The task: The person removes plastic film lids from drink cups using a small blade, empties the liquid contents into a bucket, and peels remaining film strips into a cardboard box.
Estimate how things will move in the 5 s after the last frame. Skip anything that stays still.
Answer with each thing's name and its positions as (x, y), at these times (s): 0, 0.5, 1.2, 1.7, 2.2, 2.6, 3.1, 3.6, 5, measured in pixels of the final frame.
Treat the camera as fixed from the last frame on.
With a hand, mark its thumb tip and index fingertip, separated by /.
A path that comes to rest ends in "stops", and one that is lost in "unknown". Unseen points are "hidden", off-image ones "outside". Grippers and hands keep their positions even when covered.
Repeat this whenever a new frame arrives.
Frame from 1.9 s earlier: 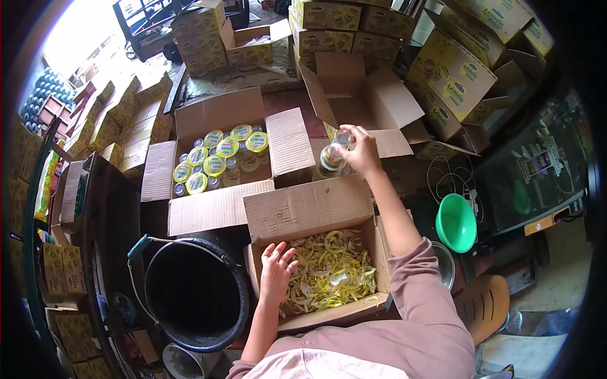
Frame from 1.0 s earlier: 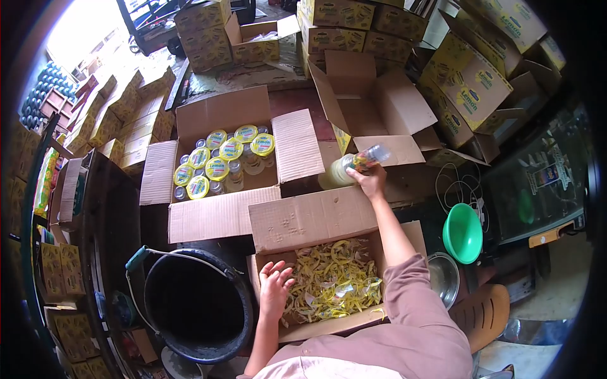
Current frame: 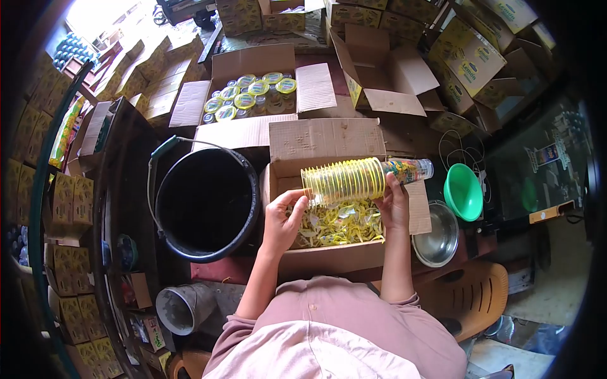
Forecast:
stack of empty plastic cups: (365, 178) (367, 189) (364, 187) (353, 167) (337, 155) (338, 152) (336, 152) (332, 149) (318, 149)
left hand: (304, 200)/(308, 194) (309, 211)/(309, 205) (315, 210)/(307, 207) (308, 203)/(309, 194) (305, 203)/(304, 191) (300, 207)/(308, 194) (308, 203)/(310, 192) (306, 202)/(311, 191) (296, 200)/(305, 189)
right hand: (387, 175)/(386, 172) (390, 185)/(389, 180) (387, 184)/(386, 181) (365, 185)/(385, 157) (319, 207)/(339, 176) (317, 212)/(341, 178) (317, 211)/(339, 178) (315, 214)/(346, 180) (322, 200)/(325, 176)

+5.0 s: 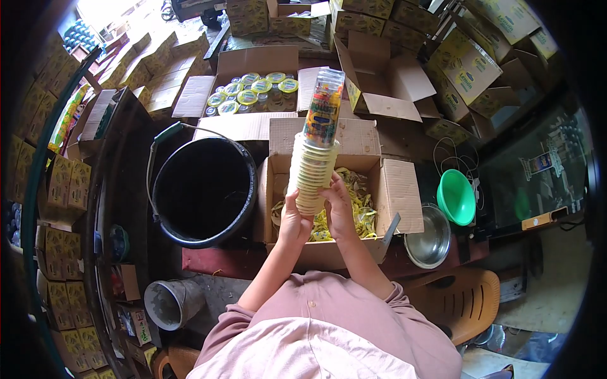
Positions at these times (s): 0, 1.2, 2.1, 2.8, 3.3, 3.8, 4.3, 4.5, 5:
stack of empty plastic cups: (317, 141) (318, 143) (317, 142) (316, 142) (314, 143) (317, 144) (320, 144) (358, 167) (382, 93)
left hand: (293, 189)/(302, 180) (302, 192)/(306, 182) (304, 192)/(310, 181) (303, 193)/(310, 183) (303, 195)/(311, 184) (303, 195)/(313, 184) (306, 195)/(315, 184) (326, 203)/(313, 181) (250, 180)/(224, 160)
right hand: (318, 188)/(322, 167) (321, 191)/(326, 171) (319, 191)/(329, 181) (320, 193)/(327, 181) (320, 194)/(331, 177) (320, 194)/(333, 168) (324, 192)/(344, 163) (337, 184)/(361, 154) (365, 95)/(390, 88)

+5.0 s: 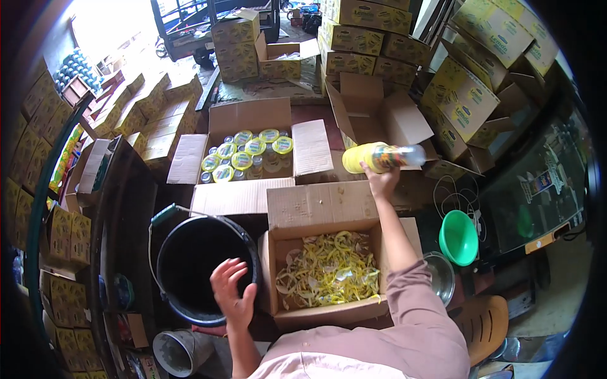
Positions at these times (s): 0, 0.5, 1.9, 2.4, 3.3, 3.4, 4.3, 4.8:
stack of empty plastic cups: (381, 158) (344, 163) stops
lemon drink cup with yellow lid: (283, 145) (283, 145) (303, 258) (301, 316) (199, 286) (196, 287) (203, 291) (204, 291)
small metal blade: (396, 288) (396, 288) (396, 288) (396, 289) (397, 284) (382, 275) (215, 280) (217, 284)
left hand: (255, 283)/(226, 261) (213, 277)/(200, 270) (273, 303)/(246, 277) (315, 322)/(308, 304) (219, 291)/(190, 275) (219, 291)/(189, 275) (221, 298)/(193, 275) (222, 299)/(195, 276)
right hand: (363, 162)/(389, 150) (335, 172)/(346, 158) (302, 276)/(306, 236) (382, 303)/(394, 296) (385, 305)/(397, 295) (371, 302)/(381, 290) (221, 297)/(201, 299) (222, 297)/(204, 300)

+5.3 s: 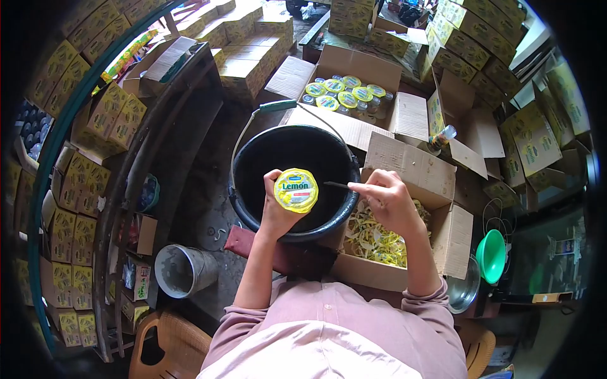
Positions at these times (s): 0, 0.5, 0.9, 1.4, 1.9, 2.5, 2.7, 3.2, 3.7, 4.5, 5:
lemon drink cup with yellow lid: (296, 190) (297, 187) (298, 187) (298, 187) (300, 189) (297, 186) (298, 185) (302, 188) (277, 194) (264, 177) (270, 176)
small metal blade: (338, 185) (312, 181) (305, 180) (301, 185) (304, 190) (350, 219) (353, 198) (379, 222) (480, 254) (459, 282) (471, 277)
left hand: (314, 204)/(285, 173) (310, 200)/(282, 176) (313, 200)/(284, 176) (313, 199)/(282, 175) (313, 199)/(285, 178) (308, 196)/(282, 176) (307, 195)/(282, 175) (310, 197)/(288, 178) (293, 198)/(299, 172) (281, 187)/(287, 169) (282, 190)/(288, 164)
right hand: (371, 196)/(352, 187) (327, 197)/(318, 182) (321, 198)/(313, 185) (317, 204)/(307, 191) (318, 206)/(308, 194) (360, 231)/(361, 210) (355, 210)/(362, 194) (378, 236)/(385, 219) (473, 260)/(477, 256) (460, 284)/(460, 281) (466, 281)/(473, 278)

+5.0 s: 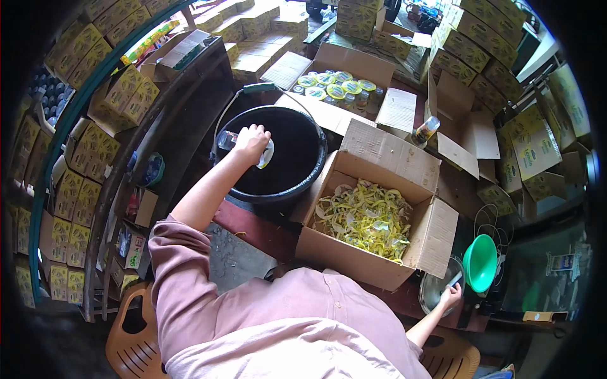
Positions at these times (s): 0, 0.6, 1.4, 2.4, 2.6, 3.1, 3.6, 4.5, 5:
lemon drink cup with yellow lid: (246, 147) (264, 164) (265, 146) (393, 199) (395, 201) (398, 206) (398, 217) (403, 204) (406, 207)
small metal blade: (454, 280) (465, 281) (460, 285) (414, 200) (413, 202) (413, 204) (417, 214) (419, 204) (423, 204)
left hand: (255, 160)/(263, 138) (258, 181)/(256, 143) (276, 137)/(265, 143) (388, 218)/(390, 184) (394, 222)/(393, 189) (396, 229)/(394, 196) (393, 242)/(400, 206) (402, 224)/(396, 186) (400, 226)/(399, 191)
right hand: (449, 285)/(457, 282) (455, 283)/(465, 280) (458, 285)/(464, 284) (431, 215)/(429, 205) (430, 215)/(429, 205) (426, 217)/(430, 199) (423, 219)/(434, 196) (434, 212)/(446, 191) (430, 211)/(441, 190)

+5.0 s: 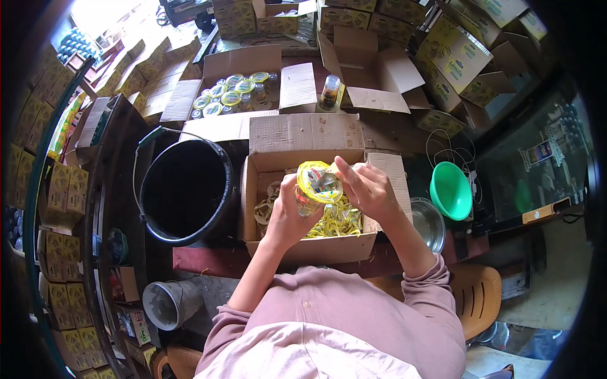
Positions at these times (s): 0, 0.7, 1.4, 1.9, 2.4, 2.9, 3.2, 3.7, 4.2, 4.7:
lemon drink cup with yellow lid: (317, 187) (314, 193) (318, 200) (318, 210) (320, 185) (322, 190) (325, 200) (314, 211) (311, 215) (314, 218)
small metal blade: (327, 177) (335, 183) (326, 188) (344, 179) (328, 179) (329, 185) (345, 173) (337, 170) (323, 178) (322, 180)
left hand: (322, 207)/(299, 175) (319, 213)/(297, 180) (325, 225)/(306, 182) (310, 240)/(333, 211) (330, 202)/(305, 167) (326, 213)/(312, 171) (329, 227)/(331, 185) (296, 220)/(333, 221) (280, 212)/(324, 226) (299, 214)/(322, 233)
right hand: (343, 179)/(337, 154) (350, 183)/(342, 161) (347, 191)/(340, 164) (343, 194)/(338, 171) (347, 178)/(343, 153) (348, 181)/(343, 162) (346, 179)/(343, 158) (334, 188)/(330, 167) (324, 188)/(319, 175) (323, 191)/(319, 180)

